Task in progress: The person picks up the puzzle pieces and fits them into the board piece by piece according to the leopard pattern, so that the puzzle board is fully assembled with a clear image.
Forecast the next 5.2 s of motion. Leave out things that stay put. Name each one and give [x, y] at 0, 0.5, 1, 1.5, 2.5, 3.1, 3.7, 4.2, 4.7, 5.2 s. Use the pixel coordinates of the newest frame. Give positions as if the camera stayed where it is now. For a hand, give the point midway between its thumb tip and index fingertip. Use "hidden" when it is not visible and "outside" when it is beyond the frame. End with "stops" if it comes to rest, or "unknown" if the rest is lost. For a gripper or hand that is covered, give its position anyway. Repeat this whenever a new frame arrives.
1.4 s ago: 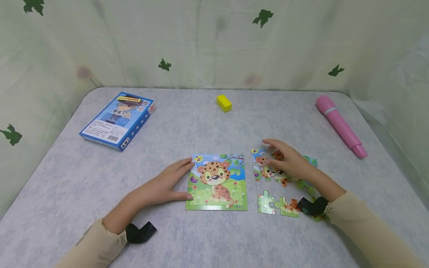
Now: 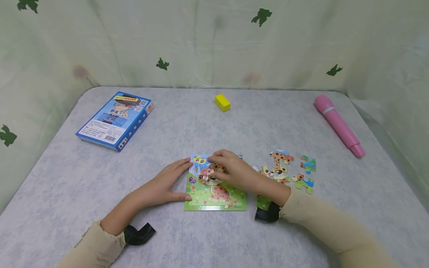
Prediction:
puzzle piece with leopard forehead: [282, 157] [282, 157] [282, 157] [282, 157] [281, 157] [281, 155] [249, 153] [214, 166] stops
left hand: [186, 179] [187, 179] [190, 181] [190, 181] [190, 181] [190, 181] [193, 177] [194, 175] [197, 175] unknown
right hand: [203, 167] [199, 167] [198, 165] [210, 155] [275, 153] [276, 156] [246, 155] [212, 167] stops

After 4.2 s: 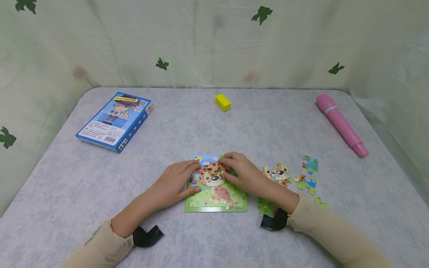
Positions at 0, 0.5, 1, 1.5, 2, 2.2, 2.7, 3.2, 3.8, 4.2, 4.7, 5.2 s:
puzzle piece with sky and leaves: [310, 164] [310, 164] [310, 164] [310, 164] [310, 164] [310, 164] [310, 163] [312, 165] [284, 162] [241, 168] [234, 167] [233, 167]
right hand: [213, 167] [210, 166] [211, 167] [263, 150] [306, 154] [305, 156] [303, 164] [306, 165] [280, 163] [239, 167] [227, 166] [226, 168]

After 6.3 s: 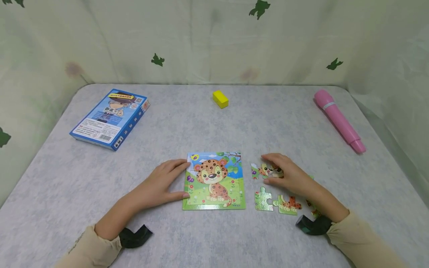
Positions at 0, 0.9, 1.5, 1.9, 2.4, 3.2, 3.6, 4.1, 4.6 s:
puzzle piece with leopard eye and butterfly: [260, 170] [243, 171] [201, 179] stops
right hand: [256, 169] [240, 173] [199, 179] [194, 179] [193, 180] [254, 167] [270, 169] [273, 172] [269, 170]

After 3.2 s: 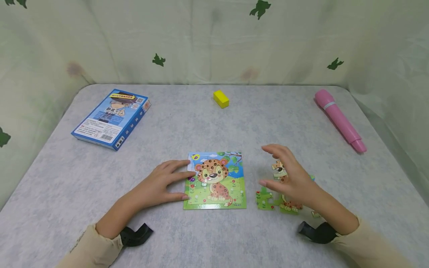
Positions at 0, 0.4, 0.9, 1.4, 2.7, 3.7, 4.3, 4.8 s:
puzzle piece with leopard nose: [280, 170] [280, 170] [280, 170] [277, 170] [215, 178] stops
right hand: [255, 166] [271, 168] [274, 171] [270, 169] [207, 180] [279, 169] [291, 175] [289, 178]

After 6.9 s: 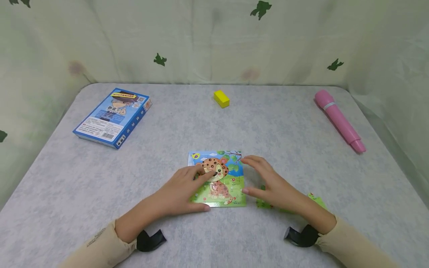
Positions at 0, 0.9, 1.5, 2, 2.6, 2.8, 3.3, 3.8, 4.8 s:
green grass corner puzzle piece: [263, 203] [264, 198] [262, 197] [228, 190] [201, 191] stops
left hand: [207, 188] [184, 187] [184, 188] [183, 187] [185, 189] [187, 193] [186, 199] stops
right hand: [235, 174] [258, 194] [256, 195] [222, 186] [197, 190] [193, 190] [193, 191] [203, 186] [279, 192]

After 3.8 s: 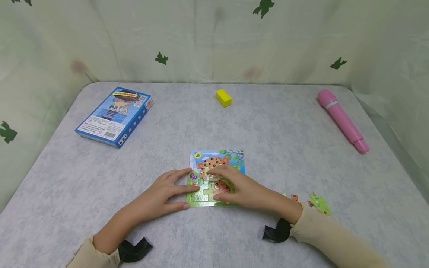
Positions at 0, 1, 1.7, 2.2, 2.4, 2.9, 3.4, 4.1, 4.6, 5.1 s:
puzzle piece with leopard body and grass: [293, 197] [293, 197] [287, 198] [269, 195] [253, 193] [225, 192] [217, 193] stops
left hand: [189, 197] [188, 197] [188, 197] [190, 197] [191, 198] [194, 197] [197, 201] stops
right hand: [205, 185] [281, 192] [278, 199] [260, 197] [244, 193] [212, 193] [209, 194] [219, 189] [272, 183] [309, 195]

